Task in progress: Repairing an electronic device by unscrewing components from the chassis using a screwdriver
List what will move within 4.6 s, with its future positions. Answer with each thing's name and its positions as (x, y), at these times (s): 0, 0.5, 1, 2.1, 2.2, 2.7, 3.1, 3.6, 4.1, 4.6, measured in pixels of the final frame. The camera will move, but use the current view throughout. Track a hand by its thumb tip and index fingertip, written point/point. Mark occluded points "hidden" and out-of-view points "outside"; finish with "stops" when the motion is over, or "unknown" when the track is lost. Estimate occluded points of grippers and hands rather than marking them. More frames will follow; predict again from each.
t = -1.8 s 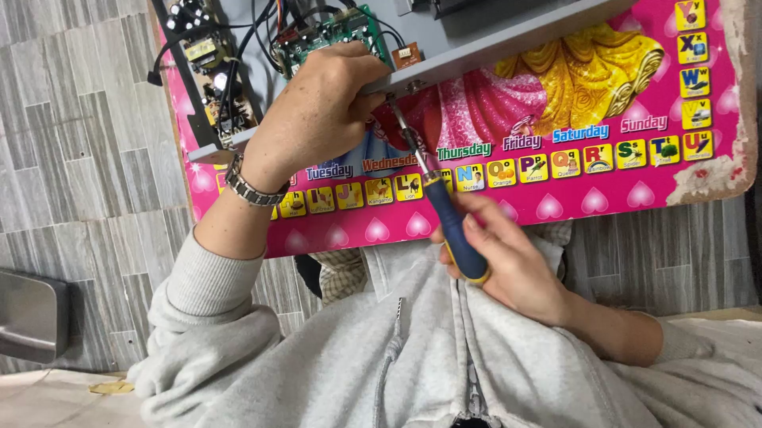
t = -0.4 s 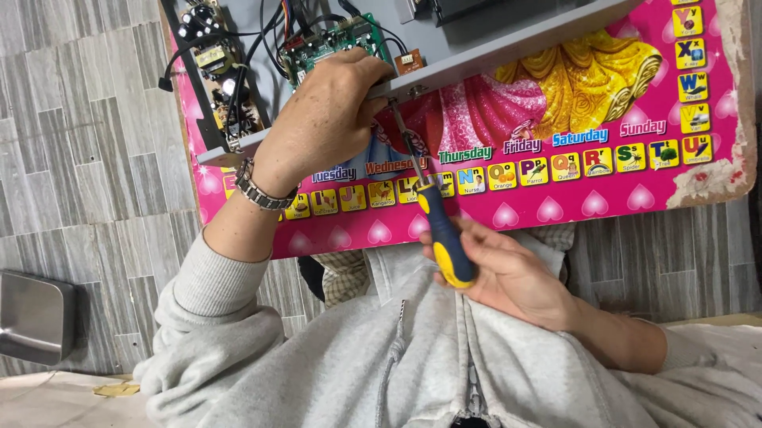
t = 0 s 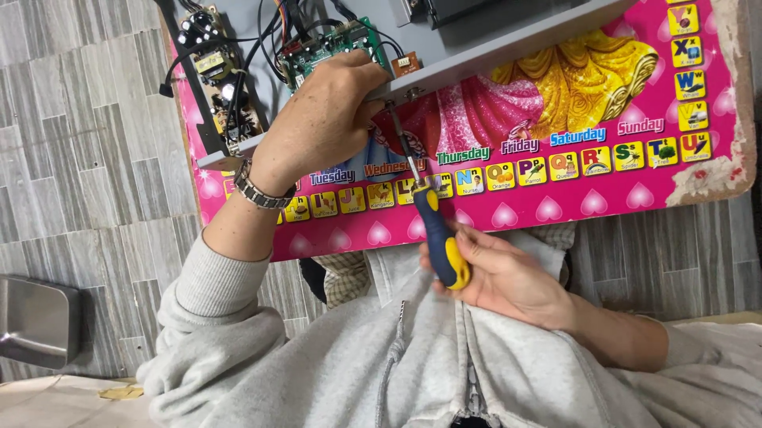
right hand: (462, 241)/(432, 231) (464, 264)/(444, 230) (472, 249)/(440, 249) (476, 265)/(450, 236) (480, 258)/(448, 254) (475, 269)/(447, 246) (480, 265)/(447, 258) (481, 275)/(456, 256) (489, 256)/(452, 248) (483, 259)/(459, 248)

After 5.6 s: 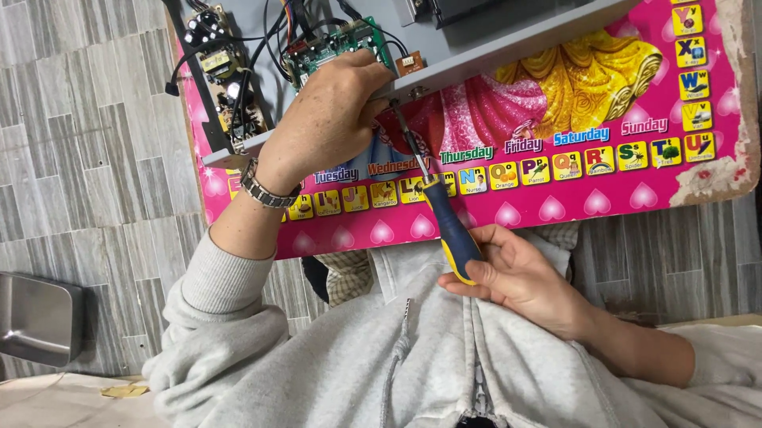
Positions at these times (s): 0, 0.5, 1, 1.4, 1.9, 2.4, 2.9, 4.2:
right hand: (473, 272)/(461, 245) (476, 255)/(455, 253) (477, 250)/(444, 251) (485, 255)/(466, 260) (489, 244)/(465, 246) (494, 239)/(463, 243) (476, 239)/(443, 247) (484, 228)/(447, 247)

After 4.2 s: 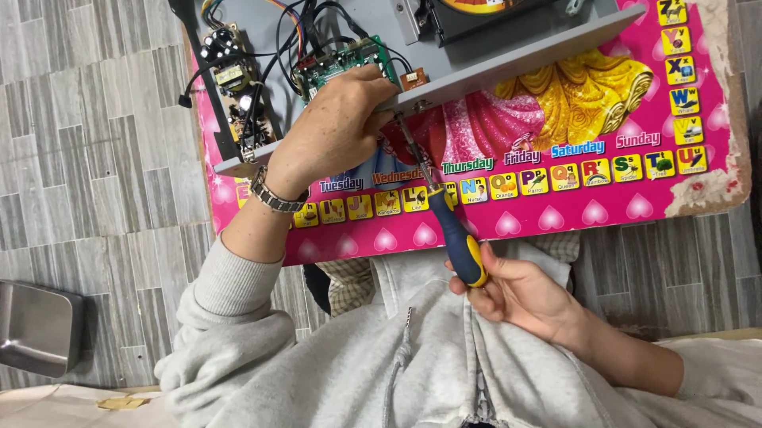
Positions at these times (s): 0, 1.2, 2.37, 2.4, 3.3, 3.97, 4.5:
blue and yellow screwdriver: (438, 202) (443, 207) (452, 202) (452, 202) (456, 202) (442, 207) (437, 208)
left hand: (372, 118)/(379, 118) (388, 111)/(394, 113) (392, 111)/(402, 113) (392, 111)/(403, 112) (394, 112)/(400, 114) (389, 108)/(398, 114) (393, 105)/(400, 110)
right hand: (487, 245)/(451, 263) (462, 254)/(450, 218) (467, 248)/(467, 199) (468, 248)/(466, 199) (463, 250)/(472, 195) (470, 245)/(441, 244) (472, 271)/(444, 255)

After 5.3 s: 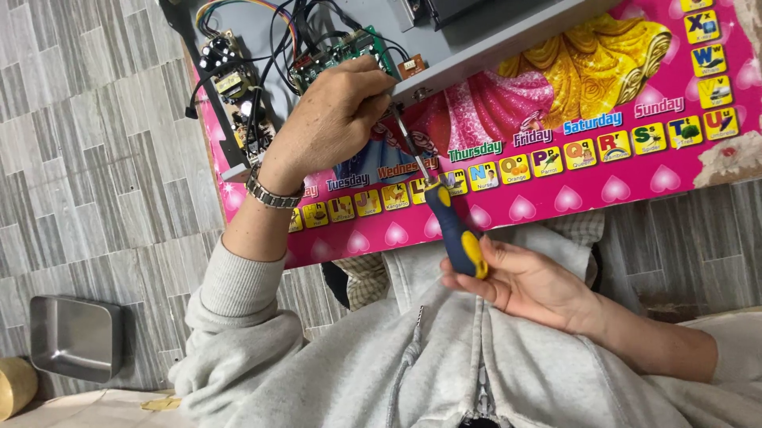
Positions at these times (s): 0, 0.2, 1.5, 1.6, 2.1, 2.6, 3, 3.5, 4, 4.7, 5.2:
blue and yellow screwdriver: (437, 195) (437, 196) (445, 191) (448, 192) (443, 192) (438, 192) (423, 190) (633, 66) (719, 9) (690, 30) (532, 144)
left hand: (377, 99)/(386, 104) (376, 99)/(386, 103) (377, 99)/(389, 101) (379, 99)/(389, 103) (382, 100)/(386, 106) (380, 97)/(382, 105) (369, 106)/(364, 115) (367, 58)/(380, 21) outside outside outside/(429, 10)
right hand: (486, 246)/(460, 252) (490, 237)/(456, 241) (500, 247)/(474, 246) (495, 250)/(478, 247) (497, 242)/(461, 248) (489, 232)/(451, 258) (475, 233)/(450, 254) (649, 165)/(600, 150) (660, 110)/(631, 86) (650, 127)/(624, 101) (587, 202)/(561, 163)

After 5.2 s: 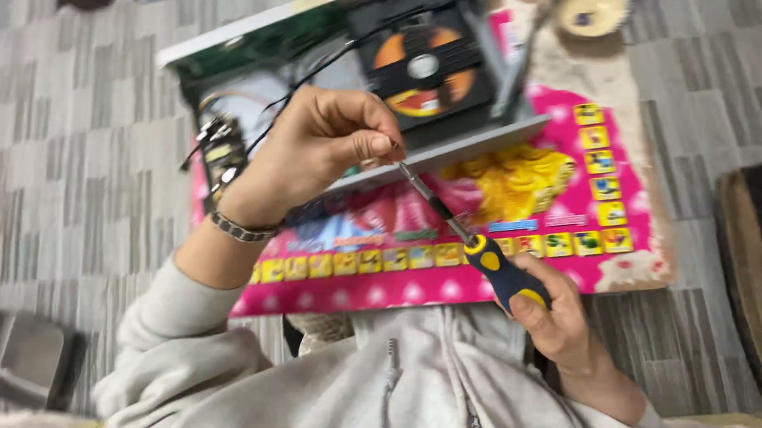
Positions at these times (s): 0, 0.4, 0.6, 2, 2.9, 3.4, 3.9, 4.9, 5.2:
blue and yellow screwdriver: (479, 247) (437, 282) (438, 281) (396, 286) (385, 281) (385, 280) (382, 280) (373, 286) (370, 286)
small metal screw: (396, 155) (301, 240) (304, 236) (344, 217) (346, 213) (345, 211) (345, 211) hidden hidden
left hand: (392, 145)/(394, 151) (300, 241)/(305, 241) (302, 236)/(307, 236) (348, 237)/(350, 220) (353, 235)/(346, 214) (353, 234)/(344, 212) (354, 233)/(344, 211) (362, 240)/(365, 242) (358, 245)/(371, 249)
right hand: (514, 302)/(501, 267) (475, 337)/(461, 309) (474, 333)/(461, 305) (424, 320)/(412, 309) (412, 311)/(393, 308) (410, 312)/(393, 304) (407, 312)/(388, 315) (398, 329)/(382, 333) (396, 328)/(381, 338)

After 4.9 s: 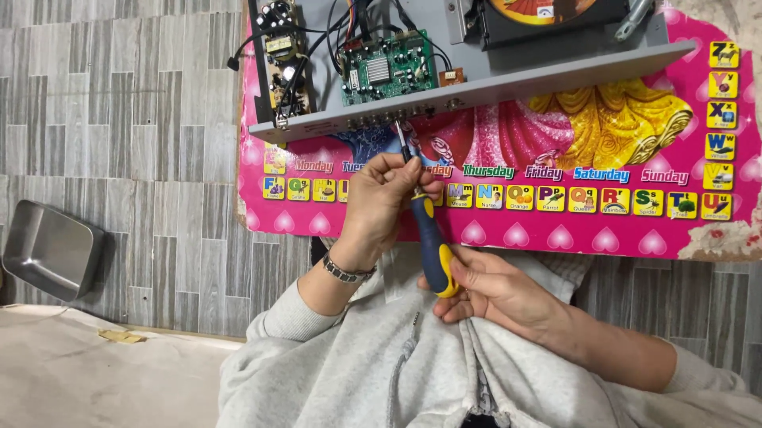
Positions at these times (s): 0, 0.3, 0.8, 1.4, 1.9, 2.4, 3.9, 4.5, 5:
left hand: (414, 157)/(413, 161) (411, 162)/(423, 168) (404, 163)/(411, 168) (408, 167)/(407, 165) (409, 177)/(414, 160) (416, 198)/(412, 176) (417, 214)/(419, 206) (415, 210)/(408, 195) (425, 210)/(414, 196)
right hand: (450, 256)/(427, 260) (450, 254)/(428, 264) (442, 269)/(424, 265) (444, 268)/(423, 267) (452, 270)/(431, 262) (453, 261)/(427, 269) (448, 258)/(425, 268) stops

